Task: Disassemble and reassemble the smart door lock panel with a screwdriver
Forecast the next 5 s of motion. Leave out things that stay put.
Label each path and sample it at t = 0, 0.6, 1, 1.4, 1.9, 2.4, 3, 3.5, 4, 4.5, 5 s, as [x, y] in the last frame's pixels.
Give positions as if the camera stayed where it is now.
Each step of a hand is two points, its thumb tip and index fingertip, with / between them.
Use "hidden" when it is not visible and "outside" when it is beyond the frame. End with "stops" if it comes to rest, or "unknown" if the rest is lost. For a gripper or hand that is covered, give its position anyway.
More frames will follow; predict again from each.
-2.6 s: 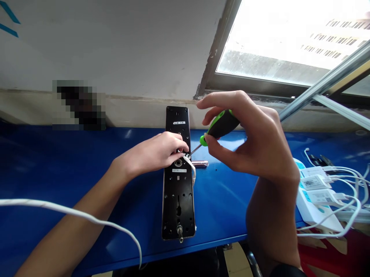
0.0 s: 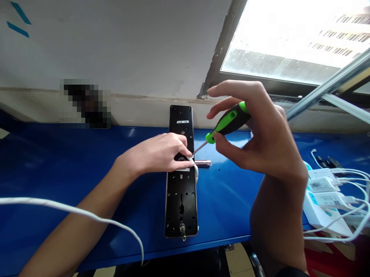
green and black screwdriver: [225, 125] [227, 126] [227, 125] [226, 124] [224, 123] [228, 122] [244, 115] [240, 125] [258, 153] [278, 150] [275, 148]
left hand: [194, 164]/[192, 160] [194, 164]/[193, 159] [194, 164]/[192, 159] [194, 164]/[193, 160] [193, 164]/[193, 159] [192, 164]/[193, 158] [193, 153]/[192, 156] [195, 155]/[193, 160] [214, 168]/[210, 172] [218, 163]/[218, 168] [217, 160]/[218, 164]
right hand: [217, 138]/[207, 100] [216, 133]/[210, 101] [217, 134]/[210, 99] [216, 136]/[208, 97] [215, 133]/[210, 98] [220, 132]/[215, 96] [226, 129]/[236, 85] [234, 135]/[225, 106] [251, 154]/[238, 135] [270, 153]/[260, 132] [269, 152]/[258, 131]

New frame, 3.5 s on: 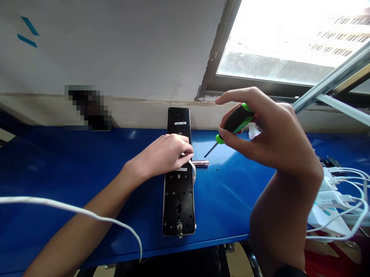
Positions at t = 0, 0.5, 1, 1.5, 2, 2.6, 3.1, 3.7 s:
green and black screwdriver: [231, 125] [252, 152] [271, 150] [268, 147] [236, 142] [184, 132] [180, 132] [182, 137]
left hand: [192, 155]/[190, 160] [211, 168]/[207, 172] [215, 163]/[216, 168] [215, 160]/[215, 164] [180, 155]/[181, 158] [163, 164]/[173, 162] stops
right hand: [226, 135]/[216, 107] [245, 154]/[233, 135] [263, 152]/[253, 132] [262, 151]/[252, 131] [228, 153]/[217, 125] [183, 139]/[167, 115] [174, 136]/[169, 119] [163, 140]/[181, 135]

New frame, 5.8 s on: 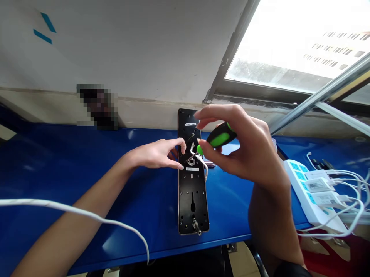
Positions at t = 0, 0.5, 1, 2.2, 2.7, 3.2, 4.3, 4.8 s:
left hand: [185, 168]/[186, 155] [182, 168]/[184, 160] [182, 169]/[185, 162] [183, 149]/[187, 147] [175, 135]/[173, 130] [189, 145]/[189, 142] [187, 151]/[187, 153] [182, 158]/[187, 160]
right hand: [209, 143]/[196, 120] [205, 145]/[193, 109] [205, 145]/[192, 114] [205, 142]/[192, 114] [206, 141]/[195, 117] [208, 142]/[195, 118] [205, 144]/[196, 113] [208, 143]/[195, 117]

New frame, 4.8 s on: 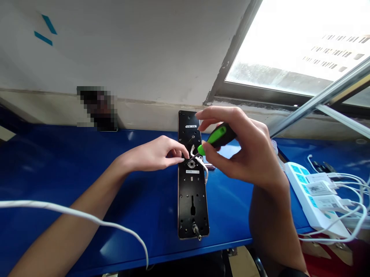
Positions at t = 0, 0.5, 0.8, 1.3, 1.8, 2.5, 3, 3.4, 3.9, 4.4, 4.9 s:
green and black screwdriver: [214, 139] [226, 136] [247, 136] [275, 156] [295, 155] [298, 154] [292, 154] [287, 153] [262, 157] [240, 160] [239, 165]
left hand: [182, 161]/[187, 163] [186, 168]/[190, 165] [187, 166]/[185, 169] [222, 174]/[222, 179] [223, 167]/[227, 171] [223, 169]/[227, 171] [225, 170]/[230, 171] [226, 167]/[230, 170] [196, 176]/[201, 175] [197, 183]/[202, 175] [197, 183]/[201, 174]
right hand: [209, 147]/[195, 121] [220, 152]/[207, 121] [235, 148]/[232, 117] [269, 159]/[255, 139] [288, 159]/[275, 139] [290, 158]/[278, 138] [286, 158]/[273, 137] [279, 161]/[267, 138] [254, 165]/[244, 140] [234, 164]/[224, 144] [221, 161]/[239, 161]

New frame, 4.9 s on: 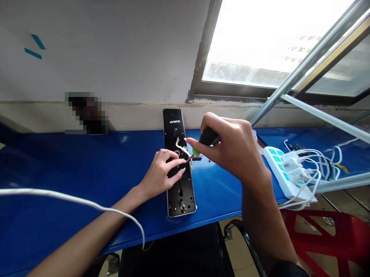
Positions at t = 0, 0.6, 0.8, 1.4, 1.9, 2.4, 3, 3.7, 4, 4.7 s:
green and black screwdriver: [204, 142] [200, 148] [203, 146] [201, 139] stops
right hand: [191, 140]/[204, 138] [197, 154]/[181, 140] [193, 144]/[190, 138] [197, 145]/[185, 120] [196, 139]/[189, 130] [194, 143]/[191, 138] [201, 143]/[183, 127] [200, 142]/[187, 135] [192, 144]/[188, 135] [197, 141]/[184, 132]

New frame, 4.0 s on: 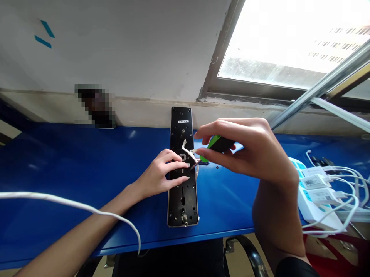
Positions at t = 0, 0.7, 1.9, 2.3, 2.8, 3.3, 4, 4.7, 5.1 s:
green and black screwdriver: [214, 148] [215, 148] [217, 147] [215, 148] [220, 147] [221, 145] [263, 145] [271, 147] [269, 146]
left hand: [187, 178]/[190, 167] [186, 177]/[190, 167] [186, 176]/[190, 166] [187, 176]/[189, 166] [187, 176]/[190, 166] [188, 176]/[190, 166] [212, 166]/[209, 171] [214, 162]/[214, 167] [214, 162]/[216, 164]
right hand: [201, 153]/[197, 143] [208, 150]/[193, 139] [208, 152]/[200, 142] [206, 153]/[202, 145] [211, 156]/[198, 144] [216, 161]/[198, 142] [259, 148]/[245, 134] [265, 149]/[255, 135] [262, 150]/[252, 137]

